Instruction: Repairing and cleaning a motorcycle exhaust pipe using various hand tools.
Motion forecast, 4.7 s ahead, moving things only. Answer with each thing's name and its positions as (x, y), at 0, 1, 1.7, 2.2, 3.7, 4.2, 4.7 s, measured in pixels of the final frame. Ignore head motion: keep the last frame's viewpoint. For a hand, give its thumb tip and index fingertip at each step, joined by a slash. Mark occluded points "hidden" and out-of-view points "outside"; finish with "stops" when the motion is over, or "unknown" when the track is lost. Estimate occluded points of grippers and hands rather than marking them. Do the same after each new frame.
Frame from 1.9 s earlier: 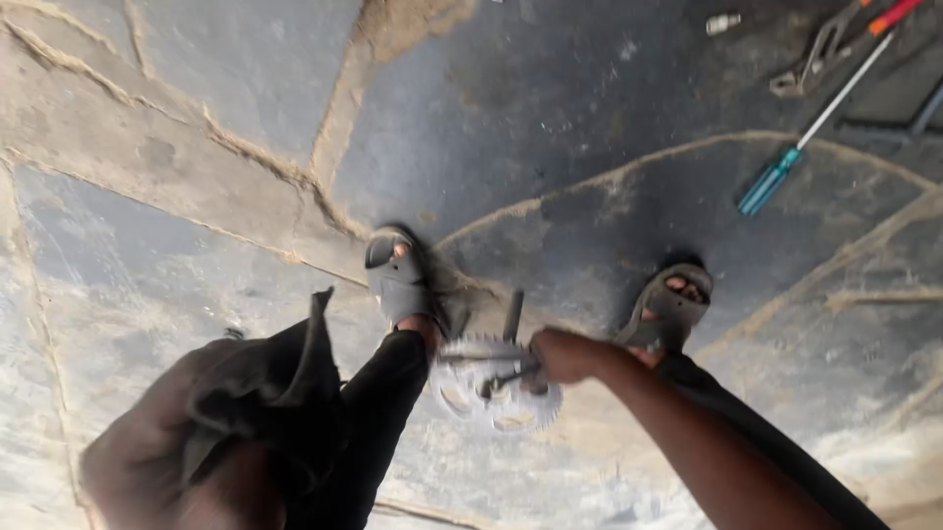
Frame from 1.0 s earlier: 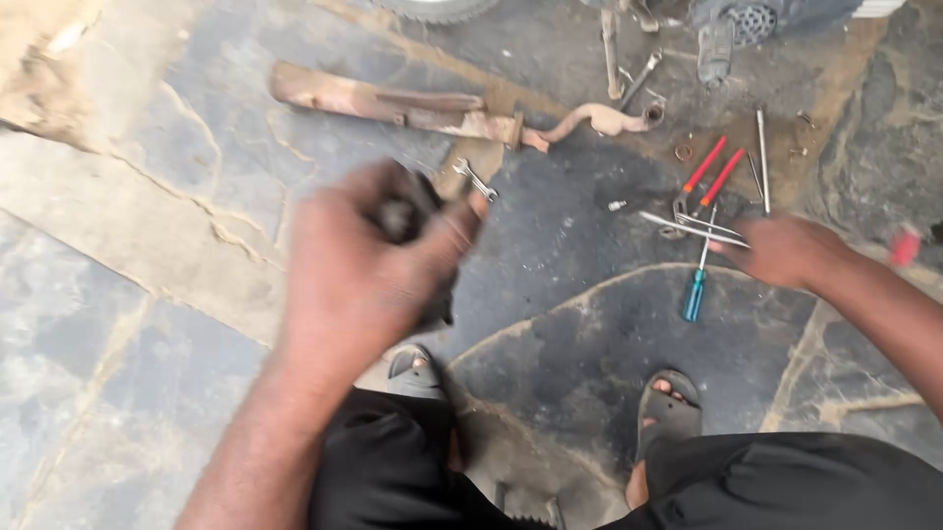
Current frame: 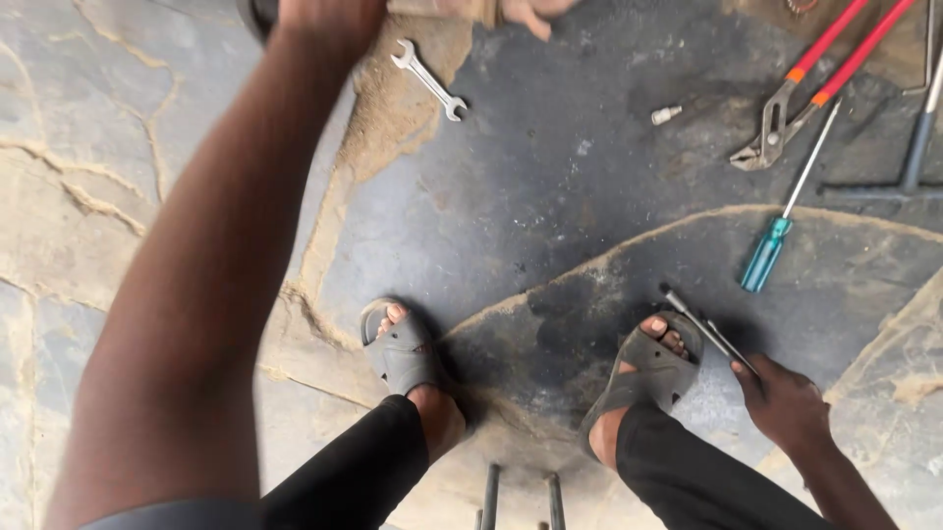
rusty exhaust pipe: (398, 205) (473, 225) stops
red T-handle socket wrench: (722, 344) (787, 353) (734, 386) (740, 437) (719, 283) (715, 274) (719, 269)
black rag: (272, 218) (449, 264) (554, 353) stops
long open-end spanner: (732, 347) (799, 358) (725, 316) (570, 243) hidden hidden hidden
right hand: (739, 366)/(750, 369) (798, 370)/(806, 368) (786, 391)/(738, 336) (932, 516)/(777, 422) (776, 297)/(770, 299) (774, 287)/(794, 301) (779, 277)/(803, 290)

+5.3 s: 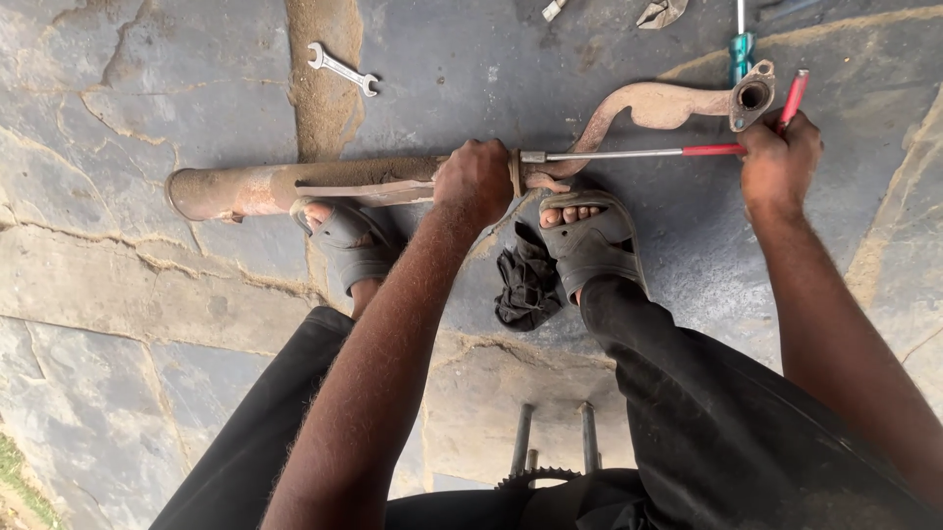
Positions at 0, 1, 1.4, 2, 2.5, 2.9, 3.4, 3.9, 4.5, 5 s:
red T-handle socket wrench: (659, 152) (660, 148) (659, 153) (668, 144) (669, 158) (664, 147) (669, 141) (677, 141) (663, 140) (673, 162)
left hand: (490, 172)/(493, 171) (488, 154)/(490, 144) (489, 161)/(493, 140) (495, 152)/(493, 137) (490, 154)/(490, 139) (489, 151)/(489, 142) (486, 155)/(486, 144) (486, 156)/(483, 148) (502, 119)/(494, 115) (504, 49)/(484, 74)
right hand: (751, 128)/(756, 126) (847, 152)/(821, 94) (800, 152)/(770, 125) (794, 119)/(755, 151) (767, 119)/(765, 145) (889, 124)/(823, 72) (810, 141)/(798, 125) (889, 140)/(829, 91) (764, 120)/(777, 84) (851, 142)/(802, 126)

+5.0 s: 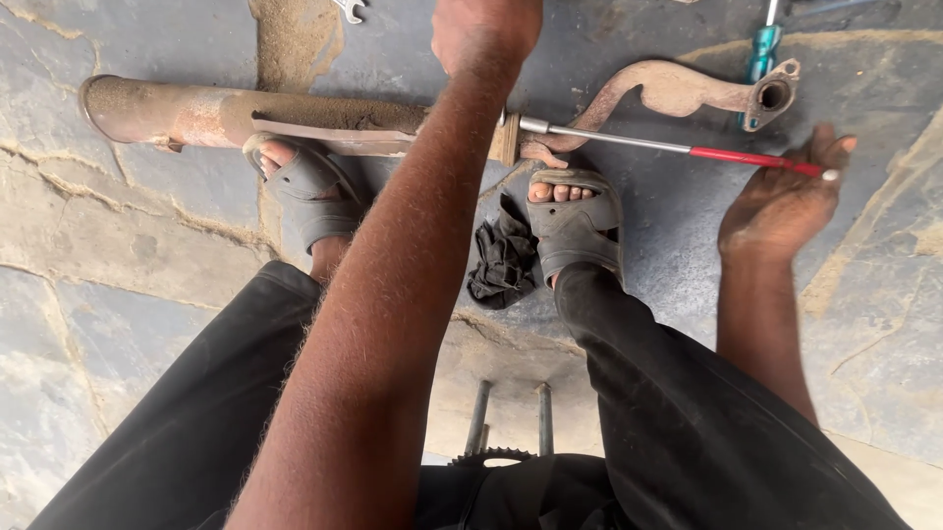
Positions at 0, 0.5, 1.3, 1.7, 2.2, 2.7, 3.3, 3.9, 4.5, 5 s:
red T-handle socket wrench: (670, 147) (669, 143) (668, 138) (668, 125) (661, 147) (661, 149) (665, 147) (654, 155) (659, 145) (636, 176)
long open-end spanner: hidden (514, 81) (557, 82) (557, 82) (557, 82) (524, 83) (473, 84) (477, 164) (468, 119) (474, 139)
left hand: outside/(488, 12) (527, 8)/(516, 17) (483, 102)/(477, 88) (488, 91)/(484, 88) (509, 72)/(503, 56) (545, 60)/(542, 45) (483, 79)/(468, 68) (486, 146)/(483, 117) (486, 108)/(488, 103) (493, 128)/(489, 106)
right hand: (852, 151)/(801, 128) (790, 147)/(758, 159) (865, 157)/(810, 124) (842, 151)/(793, 131) (794, 151)/(774, 147) (779, 154)/(744, 146) (790, 166)/(759, 145) (754, 167)/(737, 171) (831, 173)/(807, 126) (725, 157)/(684, 162)

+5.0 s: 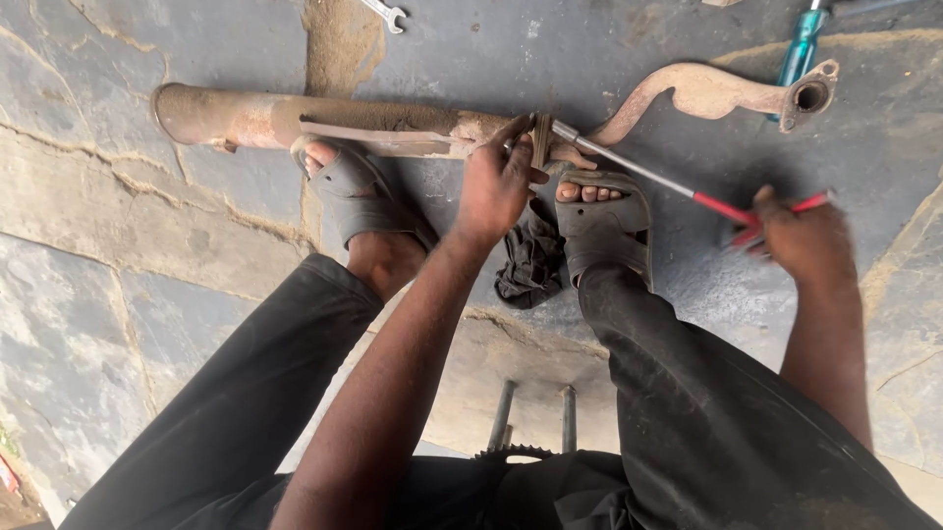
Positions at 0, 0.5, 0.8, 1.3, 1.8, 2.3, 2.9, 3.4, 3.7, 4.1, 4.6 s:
red T-handle socket wrench: (670, 185) (696, 156) (685, 181) (702, 170) (712, 163) (721, 156) (698, 146) (686, 147) (718, 166) (704, 151) (710, 145)
long open-end spanner: (510, 149) (499, 133) (499, 131) (506, 120) (499, 119) (511, 182) (506, 180) (502, 156) (496, 138) (511, 122) (519, 102)
left hand: (528, 138)/(525, 117) (522, 120)/(526, 118) (524, 114)/(527, 119) (529, 106)/(540, 131) (532, 123)/(530, 113) (534, 154)/(528, 124) (531, 145)/(529, 121) (530, 129)/(525, 118) (526, 120)/(526, 126) (532, 108)/(537, 142) (536, 102)/(535, 140)
right hand: (763, 167)/(720, 172) (839, 181)/(824, 119) (794, 164)/(758, 180) (847, 170)/(836, 129) unknown

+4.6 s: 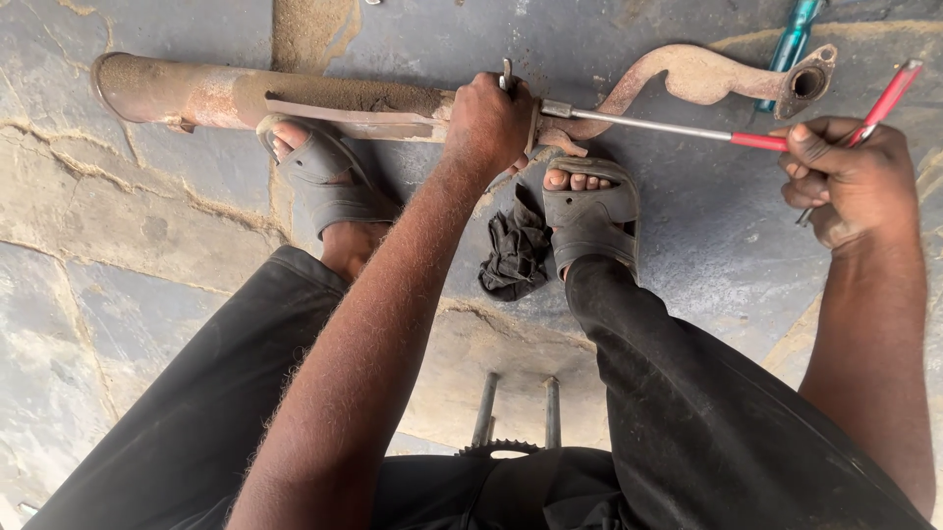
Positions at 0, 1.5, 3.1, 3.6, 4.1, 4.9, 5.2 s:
rusty exhaust pipe: (436, 113) (436, 113) (462, 109) hidden hidden outside outside
red T-handle socket wrench: (701, 132) (672, 166) (735, 198) (729, 206) (725, 210) (712, 208) (716, 172)
long open-end spanner: (507, 81) (485, 15) (503, 14) (503, 14) (503, 14) (491, 93) (475, 111)
left hand: (524, 82)/(523, 123) (517, 33)/(504, 71) (481, 78)/(420, 26) unknown
right hand: (794, 127)/(790, 139) (773, 176)/(726, 175) (816, 213)/(799, 219) (809, 213)/(795, 220) (808, 214)/(795, 221) (771, 238)/(759, 227) (784, 205)/(776, 196)

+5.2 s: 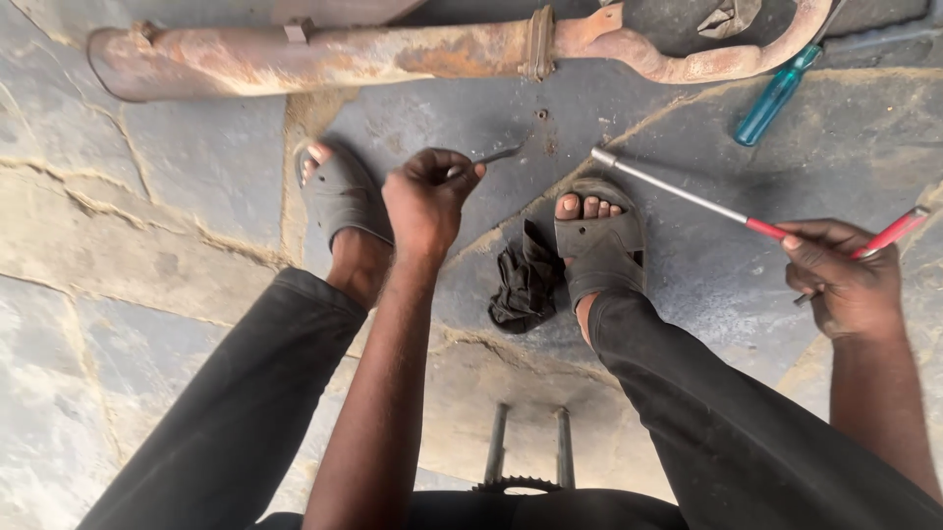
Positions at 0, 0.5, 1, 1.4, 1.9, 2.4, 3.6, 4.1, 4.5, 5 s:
red T-handle socket wrench: (722, 209) (720, 150) (730, 103) (732, 90) (718, 83) (699, 182) (674, 221) (665, 216) (676, 215) (682, 172)
long open-end spanner: (489, 158) (507, 104) (520, 89) (520, 95) (522, 100) (510, 171) (503, 178) (501, 175) stops
left hand: (478, 166)/(471, 167) (511, 122)/(504, 95) (528, 118)/(514, 83) (528, 111)/(515, 85) (523, 112)/(521, 96) (510, 191)/(508, 177) (502, 194)/(504, 199) (500, 187)/(506, 185) (501, 184)/(506, 197) (500, 181)/(508, 187)
right hand: (789, 241)/(781, 233) (803, 177)/(794, 176) (823, 120)/(806, 124) (844, 87)/(815, 90) (821, 64)/(822, 90) (766, 187)/(767, 196) (829, 277)/(848, 213) (795, 238)/(777, 242) (859, 234)/(869, 182) (841, 179)/(826, 177)

